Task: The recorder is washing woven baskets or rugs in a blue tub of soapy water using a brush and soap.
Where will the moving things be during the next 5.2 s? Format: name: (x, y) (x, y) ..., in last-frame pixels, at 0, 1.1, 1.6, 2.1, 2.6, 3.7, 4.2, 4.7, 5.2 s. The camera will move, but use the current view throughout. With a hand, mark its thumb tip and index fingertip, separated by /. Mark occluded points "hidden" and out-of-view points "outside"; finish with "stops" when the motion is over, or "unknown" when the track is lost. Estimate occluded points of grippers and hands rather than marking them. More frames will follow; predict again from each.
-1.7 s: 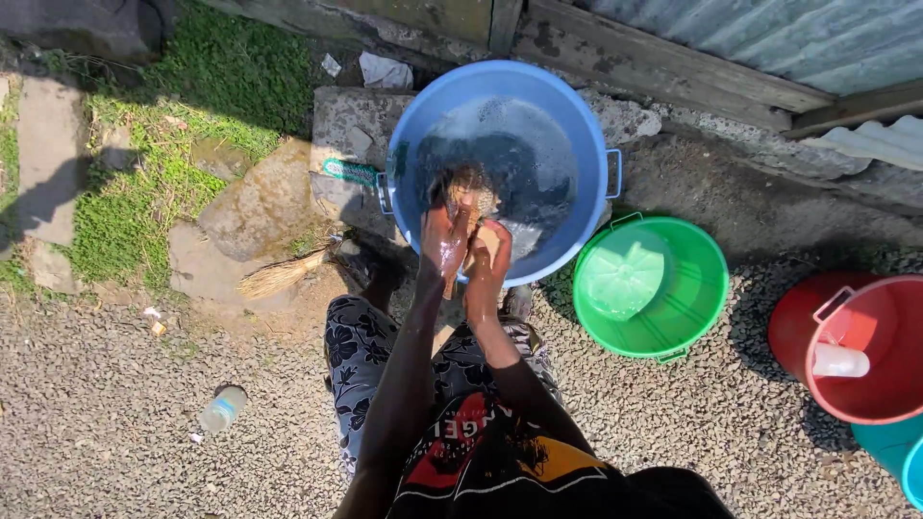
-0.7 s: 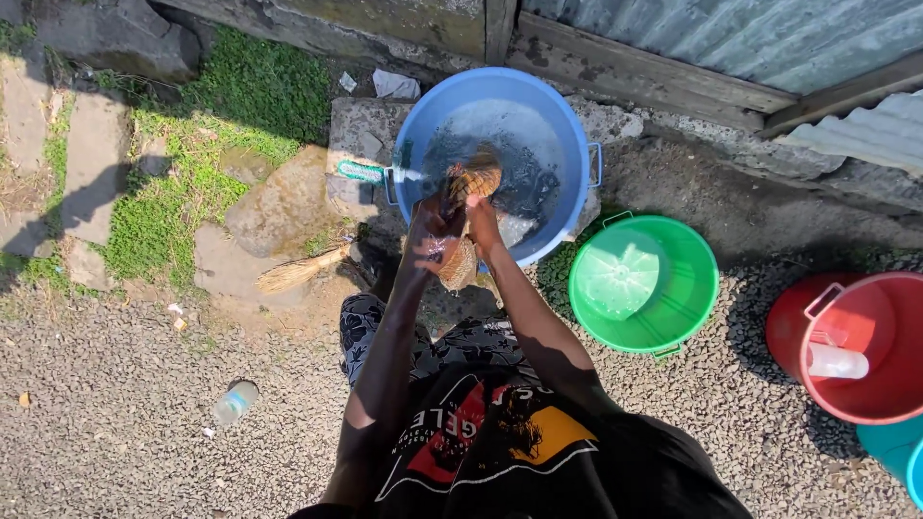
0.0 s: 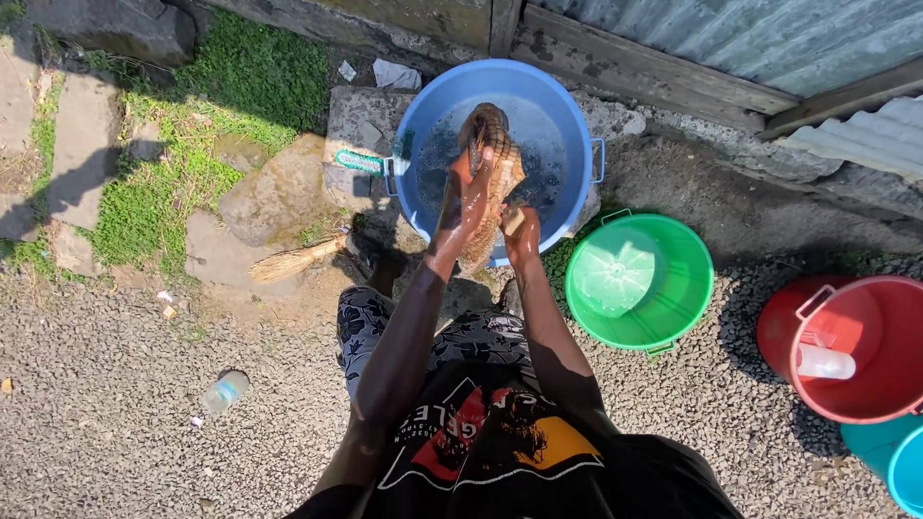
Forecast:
brown woven basket: (492, 176) (454, 220) (431, 212) (436, 213) (433, 219) (429, 232) (434, 230) (454, 237) (459, 222)
beige soap bar: (512, 221) (537, 201) (520, 167) (408, 197) (457, 190) (455, 253) (473, 214) (488, 207) (507, 198)
left hand: (487, 154)/(475, 139) (439, 266)/(433, 262) (392, 253)/(405, 261) (389, 255)/(400, 261) (384, 244)/(394, 250) (382, 246)/(380, 238) (397, 241)/(410, 226) (459, 306)/(472, 287) (380, 270)/(378, 260)
right hand: (522, 204)/(511, 198) (531, 193)/(537, 191) (518, 156)/(511, 153) (408, 195)/(410, 180) (450, 199)/(452, 178) (450, 256)/(459, 235) (466, 207)/(469, 195) (471, 225)/(477, 216) (503, 186)/(510, 164)

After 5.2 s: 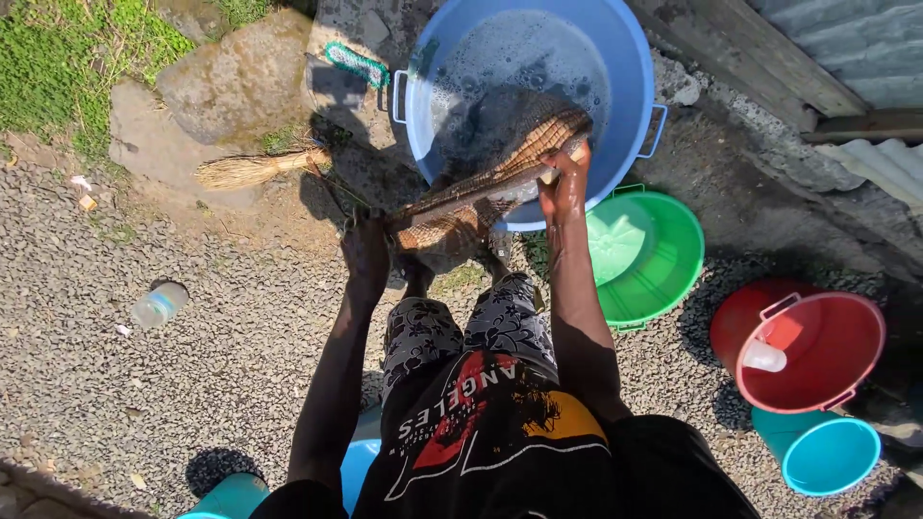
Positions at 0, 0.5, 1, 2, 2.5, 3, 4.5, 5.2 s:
brown woven basket: (487, 187) (520, 139) (477, 173) (447, 157) (424, 185) (433, 188) (444, 190) (446, 192)
beige soap bar: (551, 172) (618, 192) (496, 257) (448, 197) (422, 164) hidden (510, 216) (496, 238)
left hand: (383, 226)/(381, 213) (365, 145)/(357, 141) (392, 224)/(410, 210) (387, 234)/(396, 219) (374, 222)/(394, 203) (378, 227)/(395, 211) (381, 212)/(388, 209) (382, 223)/(385, 213)
right hand: (551, 157)/(562, 130) (627, 181)/(632, 164) (505, 240)/(503, 239) (522, 105)/(523, 95) (416, 165)/(419, 153) (449, 168)/(457, 173) (493, 231)/(495, 209) (491, 226)/(486, 228)

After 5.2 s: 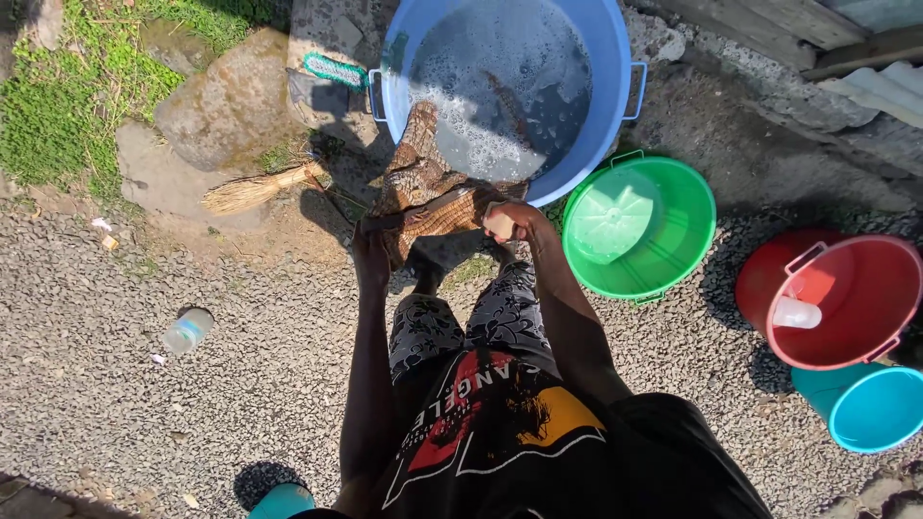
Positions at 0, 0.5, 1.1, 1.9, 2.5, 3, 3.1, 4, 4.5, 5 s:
brown woven basket: (437, 187) (464, 180) (436, 187) (439, 159) (421, 207) (434, 215) (438, 221) (433, 217) (440, 210) (439, 205)
beige soap bar: (496, 228) (453, 270) (495, 205) (531, 149) (413, 181) (417, 199) (420, 214) (471, 148) (472, 135) hidden
left hand: (374, 226)/(377, 215) (437, 215)/(452, 212) (423, 226)/(415, 221) (391, 217)/(379, 197) (394, 254)/(385, 249) (417, 248)/(415, 238) (421, 257)/(417, 242) (403, 264)/(387, 247) (392, 275)/(441, 274) (420, 242)/(357, 217)
right hand: (489, 216)/(484, 219) (450, 287)/(443, 246) (454, 174)/(456, 165) (541, 136)/(535, 134) (410, 189)/(414, 162) (414, 199)/(414, 187) (420, 221)/(415, 203) (461, 149)/(460, 151) (482, 118)/(470, 114) (458, 219)/(433, 197)

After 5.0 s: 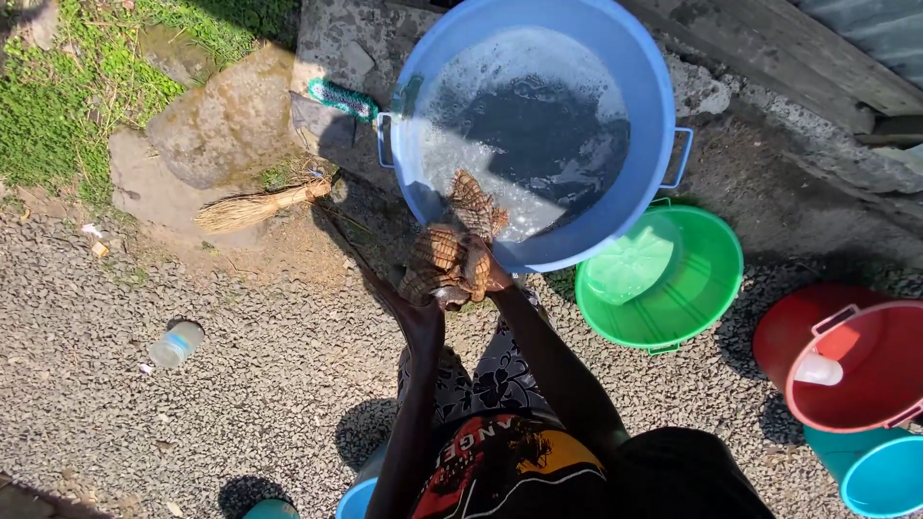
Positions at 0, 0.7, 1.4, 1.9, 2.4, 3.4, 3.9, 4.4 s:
brown woven basket: (456, 248) (467, 254) (457, 266) (476, 256) (506, 180) (460, 182) (441, 172) (470, 189)
beige soap bar: hidden hidden (464, 243) hidden hidden (558, 168) (484, 198) (465, 171)
left hand: (434, 292)/(367, 268) (414, 293)/(441, 281) (413, 302)/(426, 286) (424, 279)/(440, 265) (419, 297)/(450, 251) (404, 183)/(431, 160) (410, 173)/(435, 156) (435, 182)/(452, 157)
right hand: (476, 259)/(450, 231) (428, 307)/(429, 294) (460, 238)/(468, 222) (515, 221)/(502, 215) (534, 169)/(509, 149) (574, 143)/(563, 141) (462, 201)/(499, 165) (454, 177)/(463, 137)

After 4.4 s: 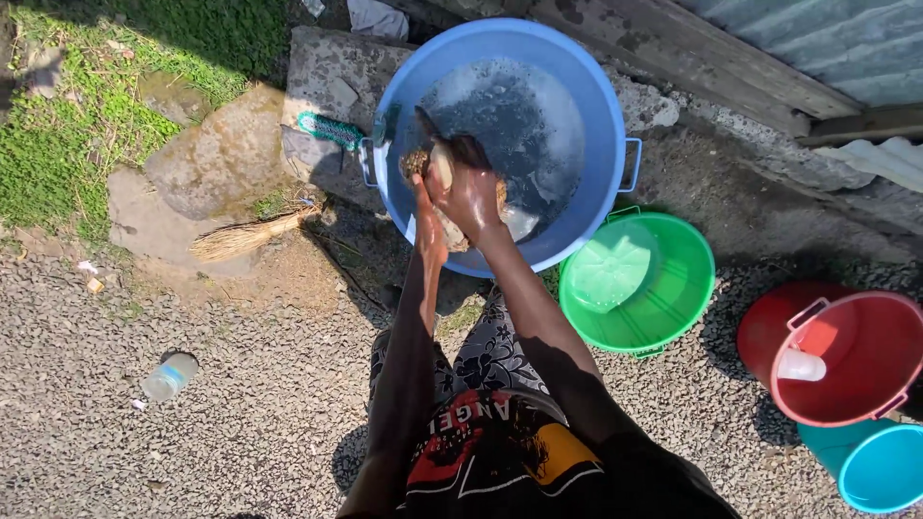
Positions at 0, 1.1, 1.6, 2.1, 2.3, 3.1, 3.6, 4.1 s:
brown woven basket: (447, 187) (437, 171) (445, 214) (430, 206) (413, 215) (464, 208) (452, 215) (447, 205)
beige soap bar: (441, 169) (427, 229) (439, 201) (415, 265) (425, 228) hidden hidden (500, 161)
left hand: (416, 184)/(430, 165) (397, 204)/(412, 192) (415, 211)/(432, 181) (398, 222)/(426, 198) (407, 227)/(423, 198) (450, 180)/(452, 197) (391, 224)/(412, 212) (430, 243)/(455, 255)
right hand: (432, 174)/(437, 139) (411, 226)/(419, 190) (430, 200)/(441, 168) (405, 267)/(397, 235) (414, 224)/(415, 196) (454, 168)/(445, 162) (478, 186)/(453, 176) (519, 144)/(489, 140)

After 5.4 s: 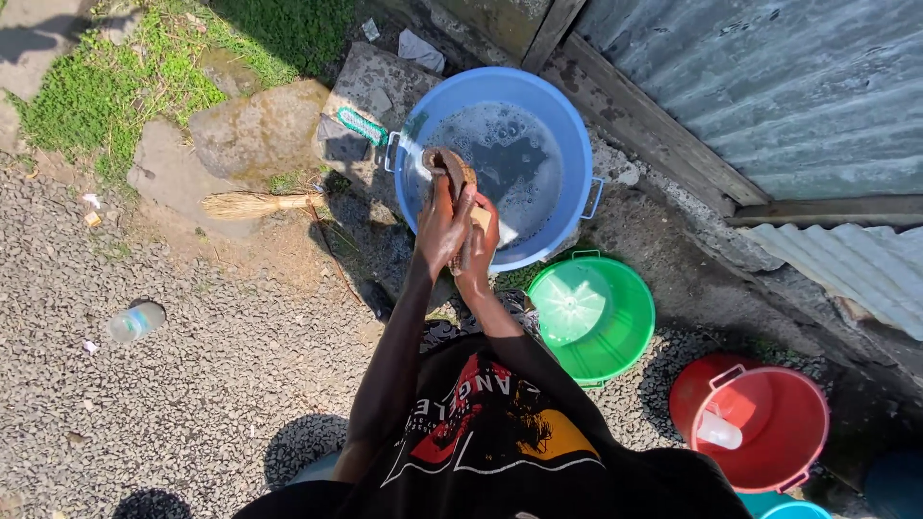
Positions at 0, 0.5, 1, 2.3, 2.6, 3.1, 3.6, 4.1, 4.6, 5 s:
brown woven basket: (453, 187) (453, 194) (453, 235) (446, 202) (445, 189) (443, 197) (449, 185) (480, 172) (492, 197) (490, 200)
beige soap bar: (479, 218) (458, 215) (454, 177) (516, 201) (524, 205) (464, 205) (462, 209) (485, 208) (512, 207) (538, 206)
left hand: (471, 191)/(446, 167) (440, 198)/(457, 191) (425, 195)/(455, 189) (442, 206)/(434, 186) (429, 206)/(422, 188) (429, 176)/(438, 175) (442, 143)/(453, 144) (492, 160)/(493, 138) (505, 219)/(524, 180) (483, 211)/(513, 178)
right hand: (478, 212)/(479, 192) (452, 219)/(459, 183) (443, 183)/(450, 144) (524, 183)/(517, 184) (519, 178)/(510, 178) (455, 202)/(469, 190) (457, 197)/(455, 183) (469, 193)/(458, 182) (495, 186)/(488, 184) (526, 229)/(532, 187)

